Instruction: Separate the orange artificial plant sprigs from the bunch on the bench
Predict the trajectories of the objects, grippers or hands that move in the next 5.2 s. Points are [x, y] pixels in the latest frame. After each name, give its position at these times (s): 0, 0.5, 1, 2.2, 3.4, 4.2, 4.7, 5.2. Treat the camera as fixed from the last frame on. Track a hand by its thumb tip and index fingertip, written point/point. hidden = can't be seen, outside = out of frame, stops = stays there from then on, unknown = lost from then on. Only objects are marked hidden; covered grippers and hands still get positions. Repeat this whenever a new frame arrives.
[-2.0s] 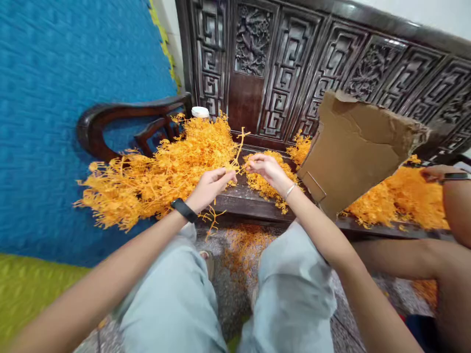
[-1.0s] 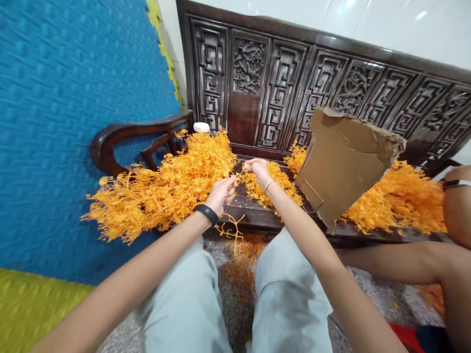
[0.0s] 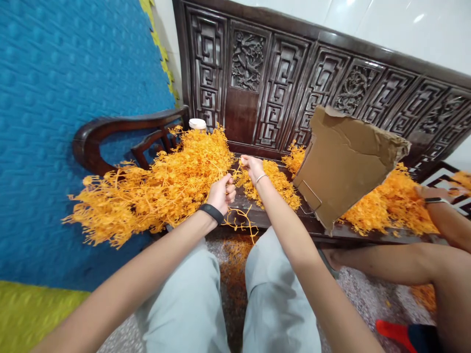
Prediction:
orange branching plastic plant stem: [234, 204] [228, 212] [209, 212] [214, 211] [224, 214] [218, 217] [219, 217] [213, 216]
left hand: [232, 178]/[231, 186] [252, 195]/[244, 212] [212, 178]/[205, 196] [212, 175]/[203, 195] [244, 186]/[231, 202] [223, 184]/[200, 206] [218, 180]/[197, 204] [211, 179]/[193, 203]
right hand: [246, 156]/[245, 154] [277, 167]/[277, 166] [272, 174]/[275, 164] [253, 176]/[250, 173] [261, 161]/[260, 165] [270, 175]/[272, 170] [237, 190]/[231, 185] [253, 178]/[248, 174]

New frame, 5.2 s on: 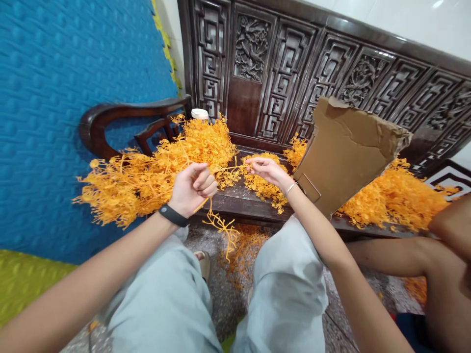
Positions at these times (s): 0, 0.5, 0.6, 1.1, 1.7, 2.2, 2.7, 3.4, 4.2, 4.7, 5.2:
orange branching plastic plant stem: [210, 200] [217, 210] [220, 212] [218, 221] [216, 205] [212, 202] [203, 198] [208, 199] [226, 204] [233, 203] [213, 211]
left hand: [209, 164]/[191, 186] [233, 179]/[217, 193] [236, 181]/[219, 195] [236, 189]/[217, 206] [214, 165]/[196, 193] [204, 161]/[189, 189] [187, 153]/[177, 183] [212, 163]/[193, 184] [235, 172]/[224, 184] [239, 172]/[231, 182] [221, 177]/[204, 196]
right hand: [251, 167]/[246, 163] [253, 163]/[252, 162] [258, 160]/[257, 160] [282, 170]/[283, 166] [245, 187]/[233, 175] [224, 172]/[219, 157] [239, 173]/[236, 162] [252, 156]/[253, 159] [245, 161]/[246, 159] [249, 161]/[251, 160] unknown

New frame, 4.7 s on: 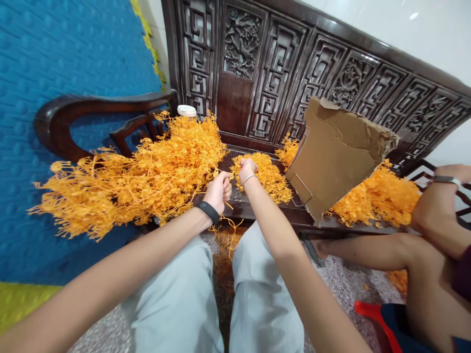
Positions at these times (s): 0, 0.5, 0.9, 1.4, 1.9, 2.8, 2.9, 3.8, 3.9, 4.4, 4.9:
orange branching plastic plant stem: [224, 208] [203, 219] [174, 216] [158, 220] [173, 212] [178, 214] [180, 214] [201, 202] [201, 202] [208, 205] [218, 223]
left hand: [231, 174]/[222, 186] [211, 181]/[192, 203] [174, 178]/[152, 203] [162, 179]/[137, 206] [177, 172]/[154, 196] [161, 163]/[140, 199] [159, 161]/[143, 198] [206, 162]/[189, 188] [206, 163]/[191, 188] [221, 170]/[207, 186] [235, 182]/[213, 198]

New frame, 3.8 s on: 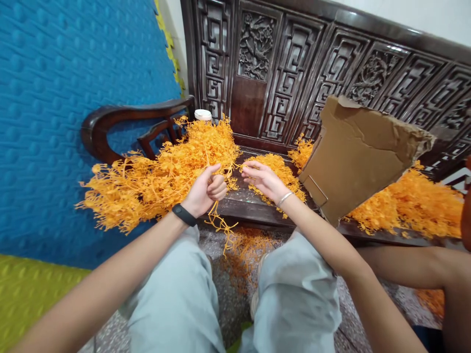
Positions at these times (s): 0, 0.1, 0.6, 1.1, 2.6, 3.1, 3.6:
orange branching plastic plant stem: [216, 203] [216, 203] [222, 205] [232, 224] [240, 266] hidden hidden
left hand: [221, 165]/[206, 189] [221, 165]/[207, 189] [235, 172]/[222, 188] [248, 184]/[228, 200] [240, 270]/[250, 248] [240, 233]/[240, 222] [219, 207]/[219, 201]
right hand: [244, 169]/[245, 165] [245, 169]/[247, 166] [257, 159]/[260, 160] [275, 160]/[278, 159] [285, 171]/[287, 167] [252, 175]/[252, 173] [182, 176]/[173, 169]

